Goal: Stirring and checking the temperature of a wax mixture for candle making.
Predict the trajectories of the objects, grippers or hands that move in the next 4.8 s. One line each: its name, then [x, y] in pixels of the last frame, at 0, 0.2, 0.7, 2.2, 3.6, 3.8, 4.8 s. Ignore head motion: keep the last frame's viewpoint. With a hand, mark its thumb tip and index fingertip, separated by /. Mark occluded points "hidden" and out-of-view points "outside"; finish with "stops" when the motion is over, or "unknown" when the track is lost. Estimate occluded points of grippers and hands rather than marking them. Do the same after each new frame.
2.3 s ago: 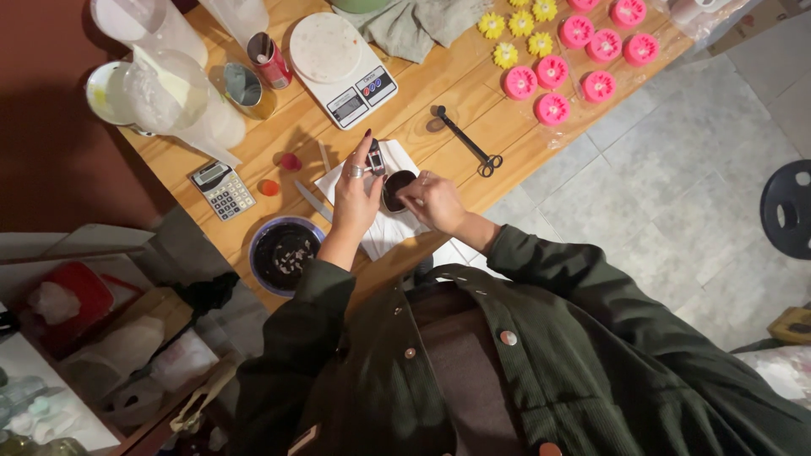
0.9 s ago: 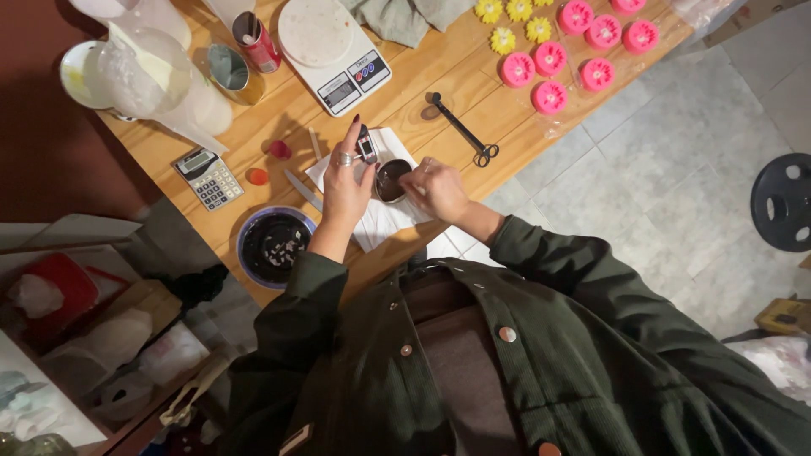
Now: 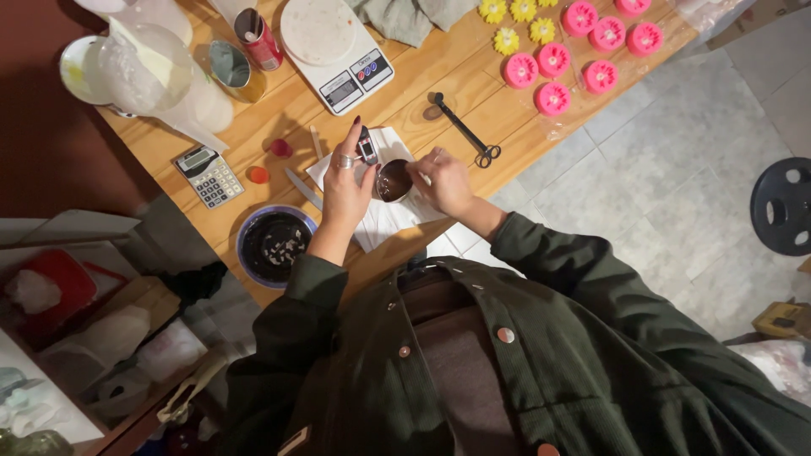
thin stirring stick: [405, 168] [391, 178] [391, 185] [391, 191] [400, 177] [390, 185] [390, 192]
right hand: [408, 175]/[404, 171] [399, 182]/[394, 176] [399, 185]/[396, 181] [400, 199]/[393, 190] [408, 186]/[402, 175] [398, 192]/[395, 185] [400, 197]/[395, 190]

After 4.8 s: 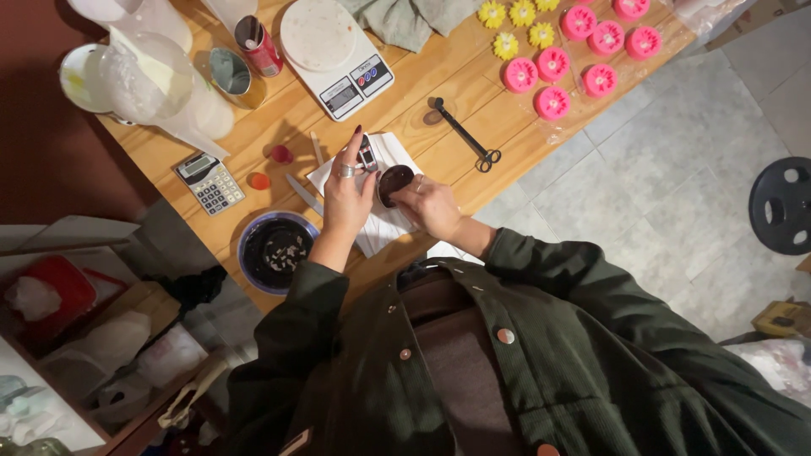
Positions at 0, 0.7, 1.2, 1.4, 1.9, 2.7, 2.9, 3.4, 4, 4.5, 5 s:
thin stirring stick: [390, 196] [394, 183] [397, 186] [395, 182] [397, 180] [391, 202] [400, 178] stops

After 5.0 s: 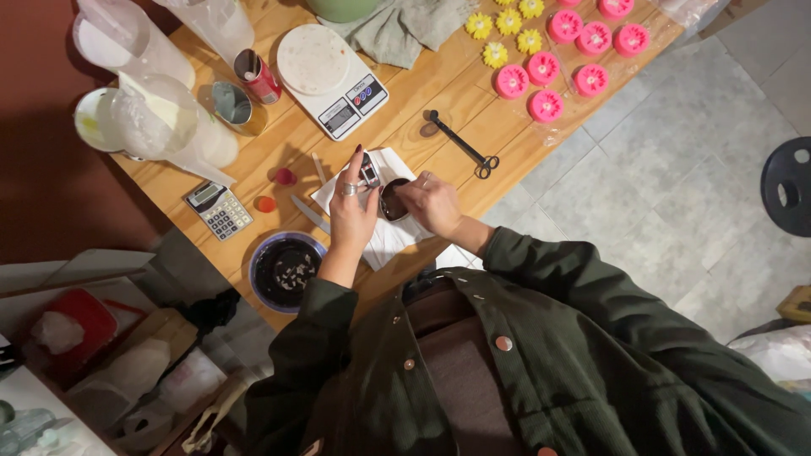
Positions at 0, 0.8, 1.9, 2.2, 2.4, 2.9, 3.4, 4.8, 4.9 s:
thin stirring stick: [395, 191] [392, 204] [398, 204] [398, 200] [397, 205] [391, 208] [394, 191] [398, 201] [403, 190]
right hand: [403, 200]/[396, 192] [401, 212]/[396, 206] [403, 210]/[398, 204] [405, 206]/[400, 199] [404, 211]/[398, 204] [399, 216]/[395, 209] [401, 199]/[396, 192] [405, 209]/[400, 204] [407, 200]/[403, 194]

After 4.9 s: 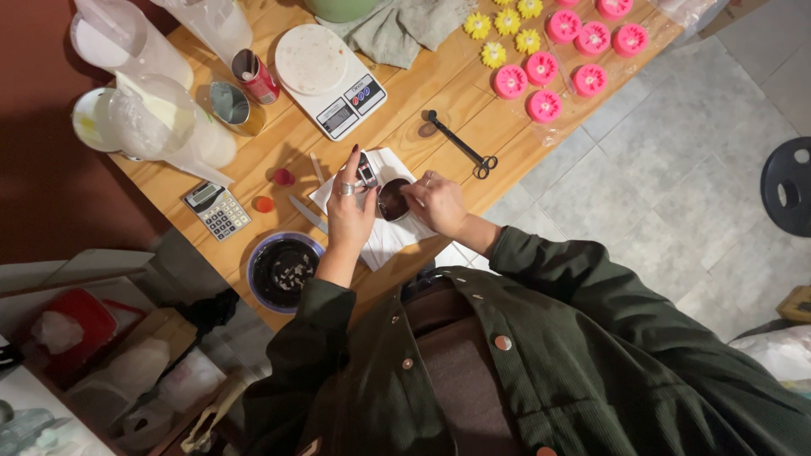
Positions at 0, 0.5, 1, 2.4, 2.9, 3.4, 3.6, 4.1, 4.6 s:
thin stirring stick: [402, 189] [400, 195] [391, 204] [402, 182] [403, 191] [399, 195] [398, 193] [401, 184] [402, 186]

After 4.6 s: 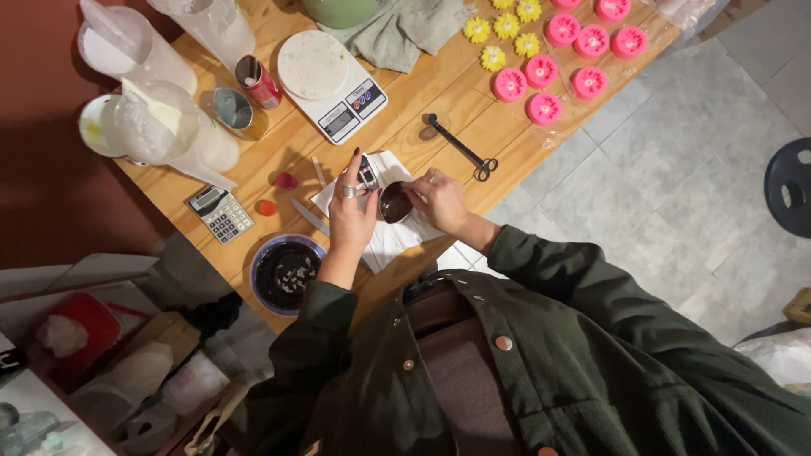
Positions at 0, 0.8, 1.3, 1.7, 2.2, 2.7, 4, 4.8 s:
thin stirring stick: [403, 187] [392, 210] [397, 201] [394, 206] [394, 196] [399, 191] [393, 207] [396, 206]
right hand: [407, 197]/[403, 190] [400, 216]/[396, 210] [405, 207]/[400, 201] [399, 212]/[397, 208] [402, 204]/[397, 196] [405, 202]/[400, 194] [399, 213]/[395, 208] [404, 214]/[399, 207]

